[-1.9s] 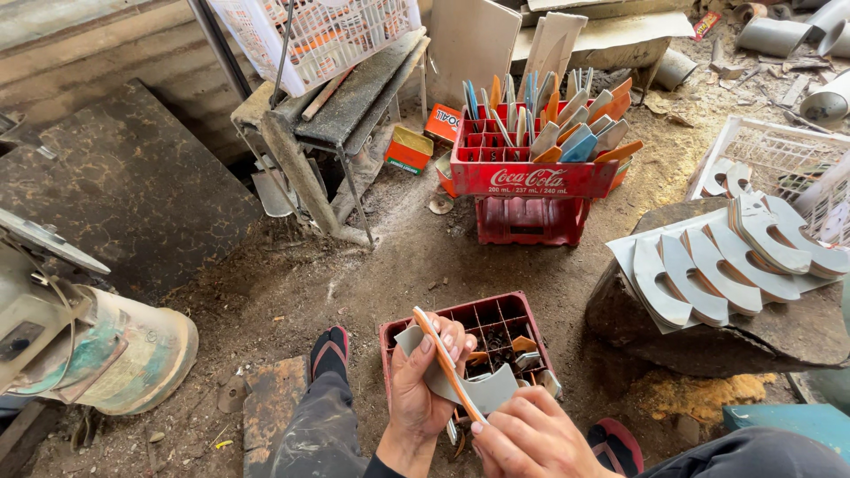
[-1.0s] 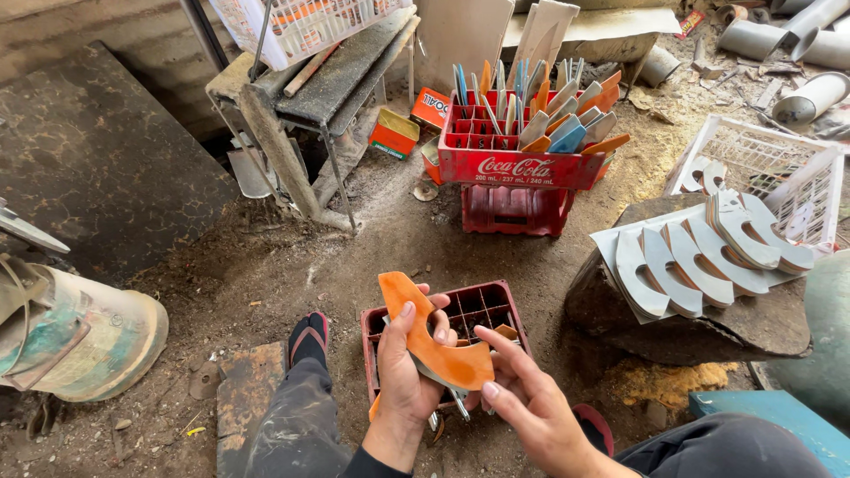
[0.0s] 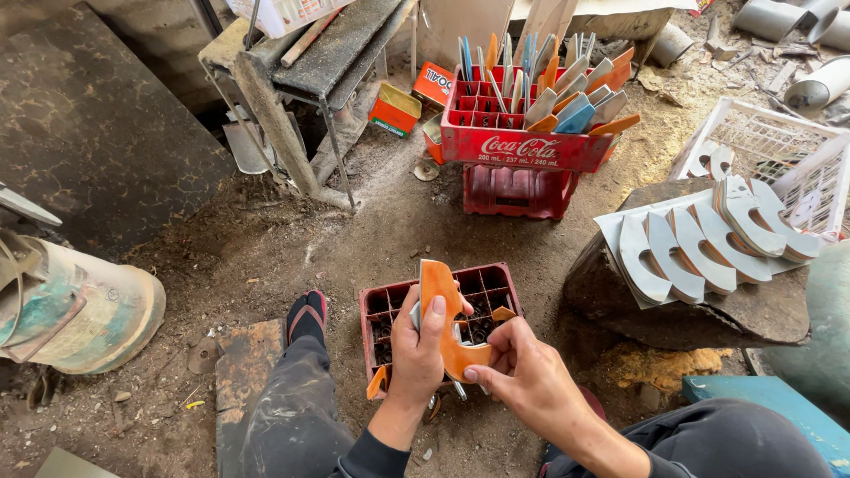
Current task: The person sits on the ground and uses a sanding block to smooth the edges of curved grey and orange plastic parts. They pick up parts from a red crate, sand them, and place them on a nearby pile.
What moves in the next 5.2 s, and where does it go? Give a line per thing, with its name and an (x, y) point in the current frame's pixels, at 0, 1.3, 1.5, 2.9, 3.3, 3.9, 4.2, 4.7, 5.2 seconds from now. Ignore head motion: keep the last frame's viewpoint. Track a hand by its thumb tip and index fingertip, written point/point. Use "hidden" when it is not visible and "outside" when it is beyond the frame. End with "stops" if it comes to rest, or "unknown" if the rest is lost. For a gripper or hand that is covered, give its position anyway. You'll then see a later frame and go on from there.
curved orange plastic piece: (445, 325) (463, 333) (466, 334) (484, 316) (470, 319) (466, 321) stops
curved grey plastic piece: (417, 316) (435, 319) (441, 317) (443, 319) (443, 308) (451, 351) (445, 339) (454, 386) (456, 382)
left hand: (439, 299)/(454, 287) (462, 306)/(469, 291) (464, 307)/(471, 289) (417, 289)/(460, 275) (430, 294)/(467, 288) (428, 303)/(475, 278) (411, 293)/(452, 274) (433, 308)/(476, 284) (432, 314)/(471, 281)
right hand: (468, 370)/(494, 349) (465, 403)/(484, 366) (463, 405)/(486, 375) (474, 372)/(497, 330) (467, 375)/(487, 341) (469, 371)/(483, 332) (471, 368)/(486, 331) stops

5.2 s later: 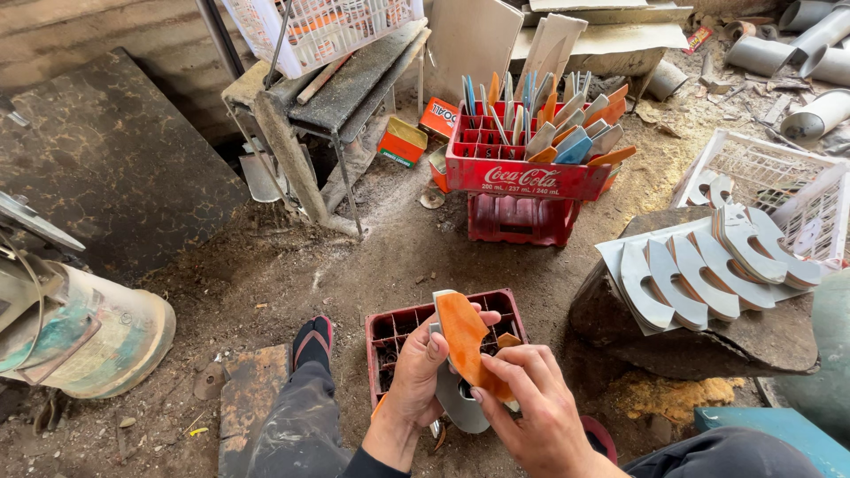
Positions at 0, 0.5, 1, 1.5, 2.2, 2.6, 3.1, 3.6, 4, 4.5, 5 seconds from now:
curved orange plastic piece: (464, 341) (465, 343) (463, 342) (462, 344) (453, 358) (447, 360) (440, 347) (419, 348) (420, 353) (419, 357) (421, 365)
curved grey plastic piece: (458, 404) (455, 400) (457, 405) (456, 406) (454, 406) (453, 406) (451, 402) (449, 409) (450, 415) (450, 417) (452, 424)
left hand: (435, 336)/(473, 305) (439, 336)/(473, 306) (433, 341)/(473, 307) (434, 343)/(474, 308) (430, 379)/(470, 332) (422, 381)/(465, 332) (406, 360)/(451, 319) (359, 327)/(410, 294) (361, 330)/(415, 299) (362, 336)/(418, 305) (366, 343)/(426, 312)
right hand: (478, 394)/(489, 358) (480, 395)/(491, 358) (476, 394)/(488, 362) (474, 394)/(486, 361) (476, 403)/(481, 372) (473, 402)/(479, 372) (469, 402)/(478, 359) (472, 410)/(490, 331) (470, 421)/(485, 349) (473, 428)/(474, 360) (474, 436)/(477, 367)

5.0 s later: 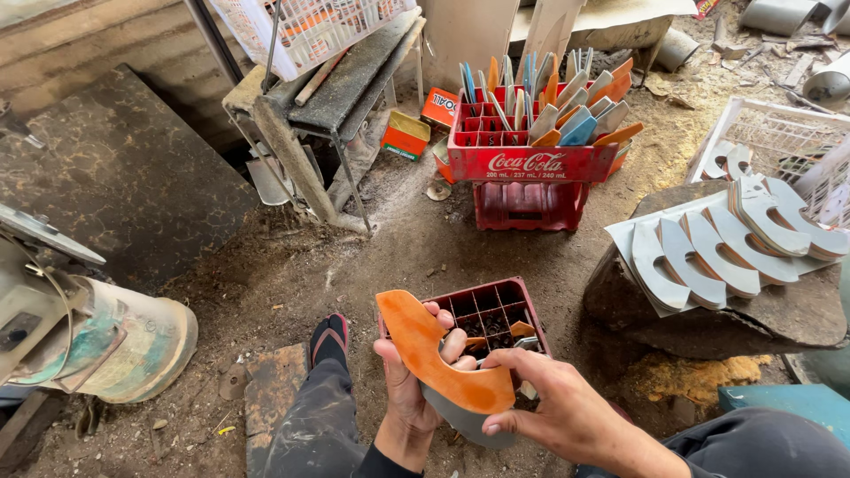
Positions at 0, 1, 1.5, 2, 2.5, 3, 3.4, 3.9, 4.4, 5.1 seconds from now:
curved orange plastic piece: (429, 361) (457, 352) (461, 337) (450, 336) (459, 330) (439, 327) (420, 346) (404, 358) (364, 338) (432, 302)
curved grey plastic piece: (462, 420) (463, 402) (453, 389) (449, 390) (457, 390) (461, 377) (474, 401) (467, 420) (477, 330) (455, 309)
left hand: (372, 343)/(432, 308) (442, 374)/(467, 319) (450, 351)/(441, 283) (422, 304)/(428, 274) (423, 298)/(434, 308) (387, 300)/(430, 298) (393, 304)/(433, 299) (377, 307)/(418, 303) (326, 299)/(373, 278) (416, 286)/(466, 271)
right hand: (484, 430)/(486, 362) (488, 392)/(483, 352) (490, 389)/(489, 350) (480, 402)/(484, 342) (500, 368)/(496, 340) (465, 405)/(494, 320) (459, 442)/(467, 379) (457, 459)/(463, 402) (495, 392)/(504, 356) (467, 379)/(477, 331)

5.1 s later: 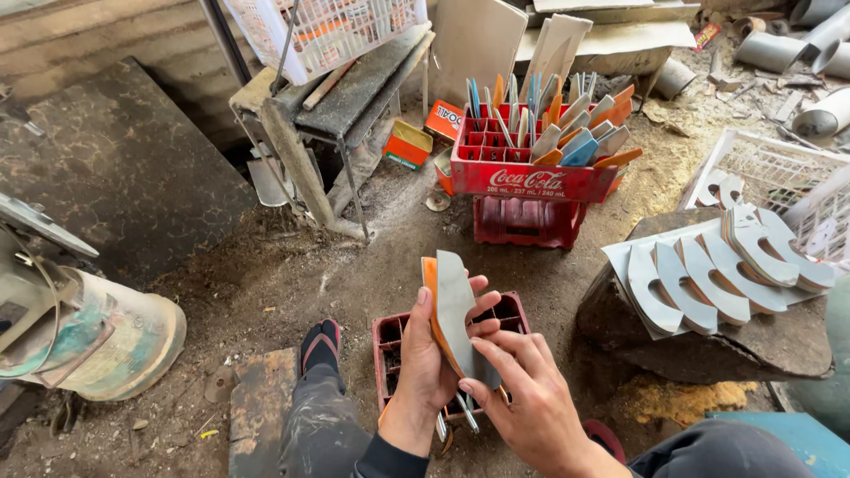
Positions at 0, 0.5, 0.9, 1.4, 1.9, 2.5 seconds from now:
curved orange plastic piece: (433, 308) (433, 319) (437, 328) (428, 327) (430, 328) hidden
curved grey plastic piece: (456, 316) (450, 323) (451, 321) (443, 323) stops
right hand: (466, 386)/(478, 339) (462, 392)/(472, 346) (462, 390)/(470, 347) (455, 392)/(461, 348) stops

